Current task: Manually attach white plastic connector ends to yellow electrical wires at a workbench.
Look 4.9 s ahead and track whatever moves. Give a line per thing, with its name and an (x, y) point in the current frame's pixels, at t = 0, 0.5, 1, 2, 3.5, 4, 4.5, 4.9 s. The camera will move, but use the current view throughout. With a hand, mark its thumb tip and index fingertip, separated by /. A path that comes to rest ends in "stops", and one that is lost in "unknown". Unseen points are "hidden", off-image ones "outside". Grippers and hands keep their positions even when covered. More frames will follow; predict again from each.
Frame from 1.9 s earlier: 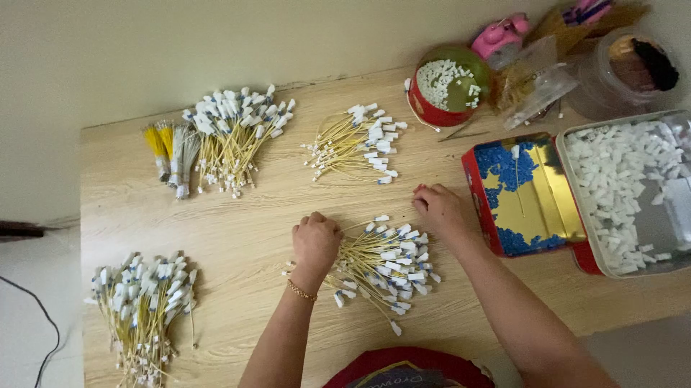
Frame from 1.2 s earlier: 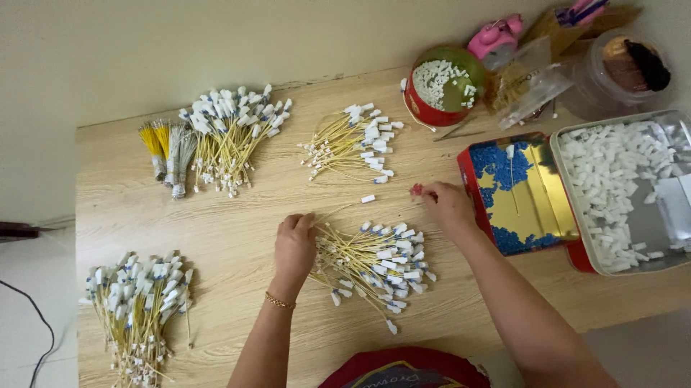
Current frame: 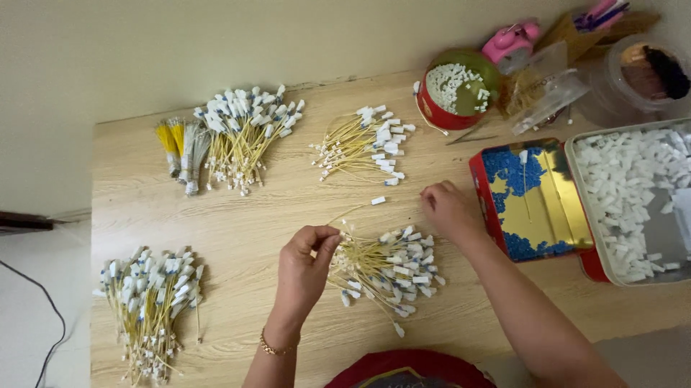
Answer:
yellow wire with white connector: (343, 230) (371, 189) (360, 205) (365, 212) (354, 175) hidden hidden hidden
yellow wire with white connector: (352, 210) (352, 210) (352, 210) (352, 210) (352, 210) (352, 210) (344, 201) (368, 204)
left hand: (341, 238)/(340, 233) (337, 215)/(334, 203) (347, 209)/(348, 200) (360, 214)/(348, 193) (324, 184)/(323, 170) (328, 236)/(320, 229) (330, 213)/(326, 211) (349, 201)/(348, 192)
right hand: (422, 200)/(428, 202) (408, 196)/(412, 186) (369, 207)/(367, 198) (366, 214)/(361, 207) (450, 208)/(449, 204) (434, 203)/(435, 198) (428, 199)/(433, 194) (387, 199)/(382, 195)

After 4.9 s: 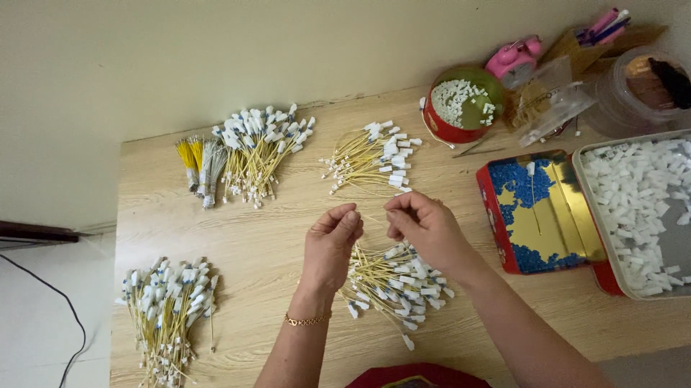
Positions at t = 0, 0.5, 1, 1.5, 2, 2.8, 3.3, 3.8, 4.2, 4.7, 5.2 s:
yellow wire with white connector: (373, 219) (374, 213) (377, 216) (373, 215) (370, 204) hidden hidden hidden hidden hidden hidden
yellow wire with white connector: hidden hidden hidden hidden hidden hidden (376, 258) (386, 256) (398, 232) (378, 216) (381, 219)
left hand: (355, 215)/(354, 207) (358, 212)/(358, 205) (367, 217)/(357, 201) (362, 214)/(353, 195) (360, 209)/(353, 187) (357, 242)/(363, 243) (350, 251)/(353, 252) (361, 254)/(368, 251) (351, 221)/(353, 213) (363, 214)/(363, 205) (370, 220)/(363, 206)
right hand: (391, 214)/(387, 210) (377, 218)/(373, 212) (373, 218)/(370, 211) (375, 218)/(371, 215) (370, 212)/(365, 208) (454, 229)/(449, 220) (438, 220)/(443, 217) (436, 220)/(444, 223) (413, 222)/(416, 210) (390, 216)/(388, 213) (380, 218)/(380, 221)

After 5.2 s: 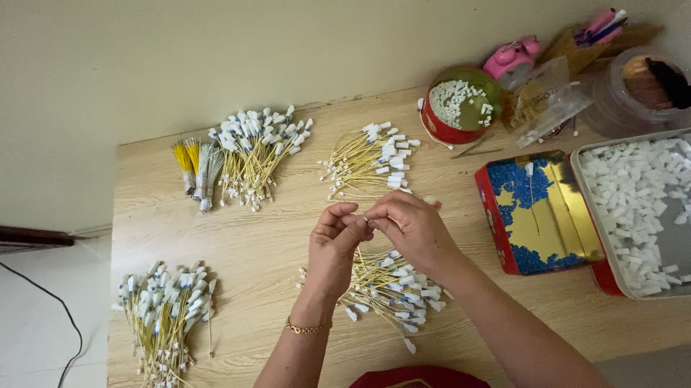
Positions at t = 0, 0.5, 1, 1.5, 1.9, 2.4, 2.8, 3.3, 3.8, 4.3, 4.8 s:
yellow wire with white connector: (370, 221) (370, 222) (372, 227) (373, 221) (358, 198) (371, 200) (371, 200) (371, 200) hidden hidden hidden
yellow wire with white connector: hidden hidden hidden hidden hidden (365, 256) (358, 250) (367, 236) (375, 215) (372, 223) (372, 230)
left hand: (362, 221)/(355, 207) (360, 223)/(352, 208) (365, 228)/(358, 207) (365, 225)/(359, 204) (340, 210)/(339, 194) (352, 242)/(356, 240) (347, 244)/(356, 241) (346, 242)/(350, 232) (355, 224)/(351, 210) (365, 228)/(355, 208) (367, 230)/(358, 205)
right hand: (371, 219)/(371, 222) (373, 222)/(371, 222) (372, 227)/(371, 226) (374, 228)/(367, 225) (352, 185)/(355, 187) (444, 218)/(437, 212) (445, 227)/(435, 218) (438, 223)/(438, 223) (385, 228)/(387, 217) (372, 223)/(373, 224) (373, 229)/(370, 232)

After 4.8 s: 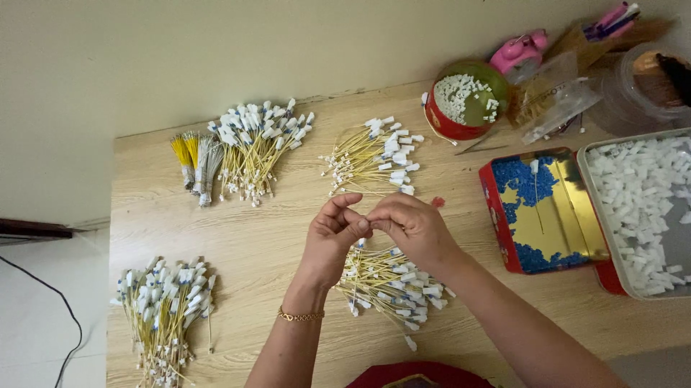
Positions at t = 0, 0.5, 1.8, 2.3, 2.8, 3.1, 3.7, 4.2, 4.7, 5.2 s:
yellow wire with white connector: (373, 222) (375, 222) (374, 199) hidden hidden hidden hidden hidden hidden hidden
yellow wire with white connector: hidden hidden hidden hidden (349, 267) (354, 268) (343, 274) (363, 226) (356, 227) (370, 226)
left hand: (367, 222)/(358, 197) (369, 225)/(360, 194) (355, 265)/(350, 259) (369, 311)/(345, 291) (331, 266)/(330, 263) (324, 282)/(325, 265) (315, 265)/(313, 258) (346, 224)/(348, 229) (337, 222)/(331, 218) (348, 223)/(339, 215)
right hand: (373, 221)/(370, 223) (378, 228)/(374, 224) (430, 212)/(437, 214) (437, 221)/(440, 218) (433, 220)/(429, 218) (428, 226)/(421, 221) (413, 239)/(408, 230) (367, 230)/(362, 226) (362, 228)/(357, 229) (364, 231)/(363, 226)

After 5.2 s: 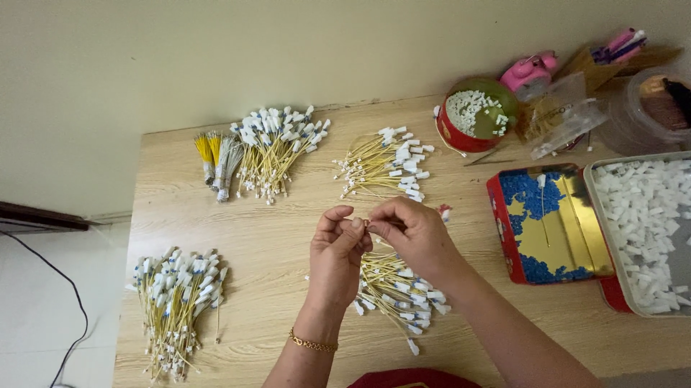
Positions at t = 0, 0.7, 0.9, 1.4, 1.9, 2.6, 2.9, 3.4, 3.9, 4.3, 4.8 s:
yellow wire with white connector: (378, 222) (372, 220) (374, 211) (383, 206) (379, 197) hidden hidden hidden hidden hidden hidden
yellow wire with white connector: hidden hidden hidden hidden hidden (406, 271) (398, 257) (391, 247) (391, 241) (387, 238) (383, 235)
left hand: (357, 219)/(349, 211) (362, 221)/(356, 203) (358, 212)/(351, 195) (335, 193)/(329, 183) (347, 184)/(336, 180) (394, 278)/(400, 269) (382, 263)/(388, 251) (370, 236)/(372, 229) (371, 228)/(364, 215) stops
right hand: (372, 226)/(371, 222) (372, 231)/(368, 224) (380, 219)/(374, 212) (424, 229)/(412, 229) (443, 242)/(441, 235) (441, 229)/(449, 229) (448, 234)/(454, 233) (412, 229)/(406, 224) (390, 234)/(386, 220) (384, 225)/(380, 224) (382, 232)/(380, 231)

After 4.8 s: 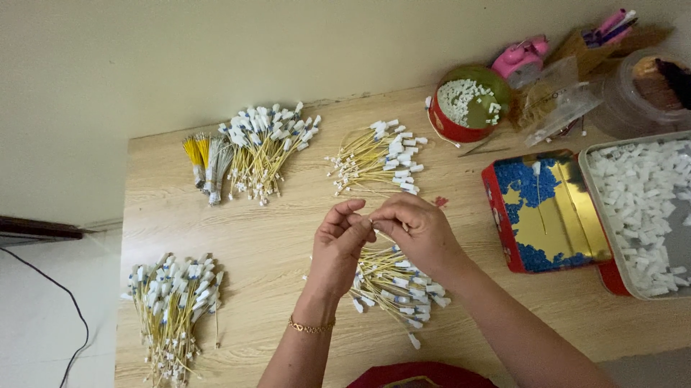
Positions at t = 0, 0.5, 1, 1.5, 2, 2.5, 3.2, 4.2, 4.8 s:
yellow wire with white connector: (377, 226) (383, 223) (374, 193) hidden hidden hidden hidden hidden hidden
yellow wire with white connector: hidden hidden (396, 250) (396, 249) (397, 249) (395, 214) (384, 222) (384, 222) (382, 196)
left hand: (369, 224)/(360, 203) (369, 230)/(364, 203) (344, 183)/(340, 174) (380, 242)/(384, 229) (381, 243)/(384, 239) (382, 225)/(381, 219) (367, 214)/(364, 209) (373, 220)/(366, 204) (346, 179)/(344, 175)
right hand: (375, 224)/(374, 222) (380, 232)/(374, 227) (454, 192)/(459, 194) (446, 213)/(453, 210) (456, 215)/(456, 211) (443, 210)/(441, 204) (379, 218)/(383, 220) (384, 230)/(379, 222) (445, 225)/(447, 219)

